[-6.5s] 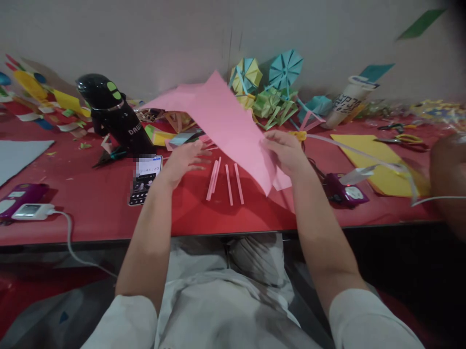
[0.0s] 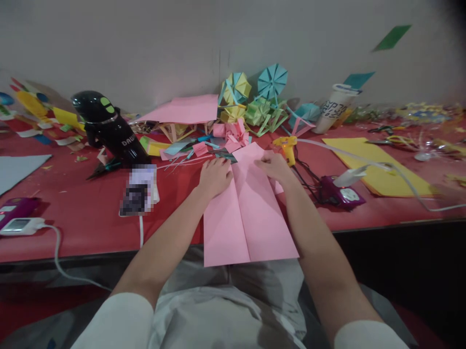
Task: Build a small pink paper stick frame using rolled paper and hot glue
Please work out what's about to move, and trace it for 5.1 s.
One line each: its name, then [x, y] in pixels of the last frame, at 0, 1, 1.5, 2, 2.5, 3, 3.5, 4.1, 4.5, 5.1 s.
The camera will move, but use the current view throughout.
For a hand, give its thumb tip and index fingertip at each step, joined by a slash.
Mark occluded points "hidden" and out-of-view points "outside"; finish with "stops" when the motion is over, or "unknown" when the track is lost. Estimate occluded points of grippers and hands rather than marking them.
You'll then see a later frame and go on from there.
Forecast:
pink paper sheet half: [261, 206] [261, 206] [263, 200] [260, 196] [260, 196] [257, 197] [259, 197] [260, 195] [259, 193] [257, 193]
pink paper sheet half: [223, 217] [224, 218] [227, 212] [225, 206] [224, 205] [223, 206] [223, 207] [224, 205] stops
left hand: [229, 171]/[231, 165] [228, 174]/[232, 172] [224, 168]/[223, 157] [227, 174]/[232, 169] [229, 174]/[232, 169] [229, 174]/[232, 168] [229, 174]/[231, 169] [228, 173]/[230, 166] [230, 174]/[232, 174] [230, 174]/[233, 171]

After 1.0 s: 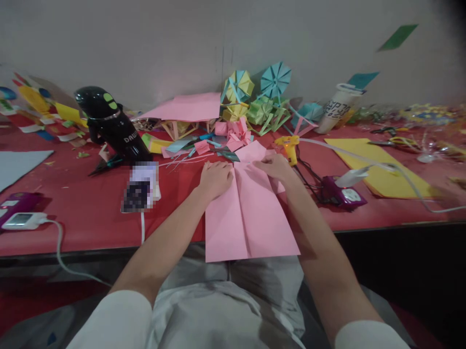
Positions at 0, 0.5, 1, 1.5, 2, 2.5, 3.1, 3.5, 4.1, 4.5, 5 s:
pink paper sheet half: [262, 205] [264, 199] [261, 195] [261, 194] [259, 196] [260, 196] [261, 194] [260, 192] stops
pink paper sheet half: [224, 216] [228, 210] [226, 204] [225, 204] [223, 204] [224, 205] [224, 204] [225, 200] stops
left hand: [229, 172]/[233, 170] [225, 166]/[225, 155] [229, 173]/[233, 168] [231, 173]/[233, 168] [231, 172]/[233, 166] [231, 173]/[233, 168] [230, 171]/[232, 165] [231, 172]/[233, 173] [231, 172]/[235, 169] stops
right hand: [254, 164]/[263, 169] [256, 157]/[266, 160] [257, 159]/[269, 161] [258, 162]/[270, 165] [258, 165]/[268, 167] [257, 165]/[269, 168] [254, 163]/[268, 167] [257, 162]/[266, 166] [256, 164]/[267, 169] [255, 167]/[265, 171] [253, 163]/[268, 167]

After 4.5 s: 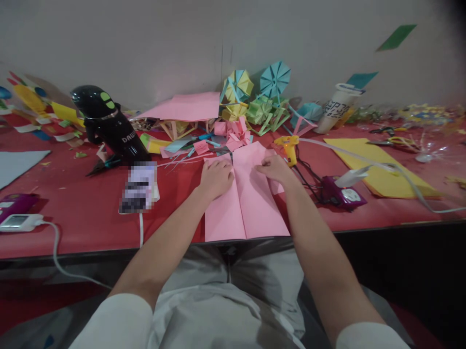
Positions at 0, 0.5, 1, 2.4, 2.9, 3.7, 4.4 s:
pink paper sheet half: [258, 193] [260, 190] [260, 189] [260, 187] [259, 188] [255, 167] [254, 156]
pink paper sheet half: [223, 201] [224, 199] [225, 198] [225, 196] [224, 196] [224, 189] [219, 179]
left hand: [231, 172]/[233, 171] [229, 171]/[233, 168] [230, 173]/[233, 172] [233, 174]/[234, 173] [232, 173]/[234, 174] [215, 155]/[209, 145] [214, 148]/[208, 147]
right hand: [255, 167]/[265, 171] [252, 163]/[267, 167] [255, 165]/[266, 169] [255, 166]/[266, 168] [254, 168]/[266, 170] [257, 150]/[263, 156] [258, 146]/[261, 146]

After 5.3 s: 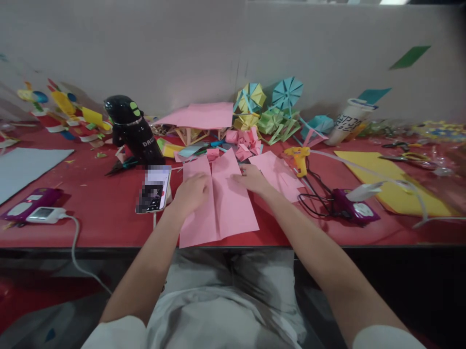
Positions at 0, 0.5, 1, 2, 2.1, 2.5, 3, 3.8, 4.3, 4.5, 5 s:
pink paper sheet half: [232, 195] [224, 197] [224, 199] [224, 199] [224, 198] [223, 187] [223, 183] [222, 178] [224, 176] stops
pink paper sheet half: [198, 207] [190, 206] [191, 206] [191, 206] [192, 204] [192, 196] [191, 191] [191, 184] stops
left hand: [206, 186]/[214, 180] [200, 192]/[207, 183] [203, 192]/[208, 181] [204, 191]/[208, 180] [203, 190]/[207, 180] [203, 191]/[206, 185] [202, 187]/[204, 178] [202, 186]/[204, 182] stops
right hand: [231, 177]/[232, 174] [227, 177]/[229, 178] [231, 176]/[235, 181] [233, 186]/[240, 191] [231, 185]/[240, 191] [231, 181]/[238, 189] [230, 184]/[239, 192] [230, 186]/[239, 195] [231, 188]/[243, 196] [233, 192]/[243, 198] [234, 196]/[246, 202]

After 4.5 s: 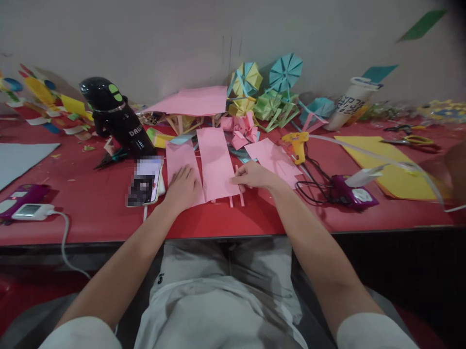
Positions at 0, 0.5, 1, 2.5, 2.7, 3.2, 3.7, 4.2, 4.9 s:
pink paper sheet half: [216, 165] [214, 164] [217, 161] [238, 150] [247, 150] [260, 140] [256, 139] [254, 141] [253, 142]
rolled pink paper stick: hidden hidden hidden [215, 185] [215, 185] [217, 183] [221, 170] [208, 150] [208, 150]
rolled pink paper stick: hidden hidden hidden [221, 179] [221, 179] [221, 179] [221, 179] [221, 177] [217, 156]
rolled pink paper stick: [231, 201] [231, 201] [231, 201] [231, 201] [231, 201] [231, 201] [231, 201] [231, 201] [230, 189]
left hand: [197, 180]/[198, 174] [197, 179]/[199, 175] [196, 180]/[198, 174] [222, 149]/[219, 140] [221, 153]/[222, 146] [221, 170]/[214, 177] [217, 155]/[213, 156] [224, 169]/[218, 168] [232, 173]/[226, 169]
right hand: [227, 182]/[238, 189] [229, 186]/[241, 192] [234, 181]/[243, 183] [250, 152]/[250, 155] [259, 148]/[258, 151] [267, 142]/[266, 143] [266, 144]/[264, 144] [264, 144]/[264, 145] [264, 144]/[266, 147]

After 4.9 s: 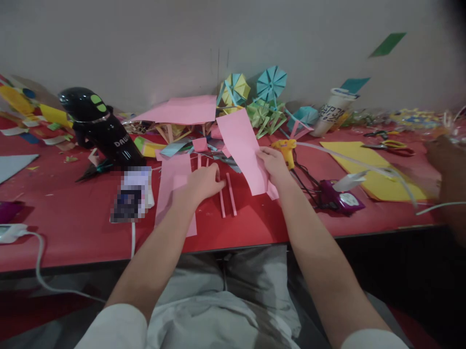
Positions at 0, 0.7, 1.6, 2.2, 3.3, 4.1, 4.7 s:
pink paper sheet half: [244, 150] [245, 150] [247, 149] [247, 148] [247, 208] [226, 216] [227, 216]
rolled pink paper stick: [222, 199] [222, 199] [199, 175] stops
rolled pink paper stick: [232, 194] [232, 194] [233, 198] [225, 188] hidden [202, 175] [202, 175]
left hand: [223, 182]/[217, 178] [221, 183]/[221, 178] [234, 184]/[224, 185] [228, 180]/[224, 185] [217, 166]/[213, 159] [203, 206]/[210, 207] [204, 209]/[212, 207]
right hand: [254, 152]/[257, 155] [256, 152]/[256, 153] [258, 151]/[257, 151] [259, 151]/[258, 150] [254, 196]/[252, 195] [241, 202]/[236, 199] [249, 205]/[236, 196]

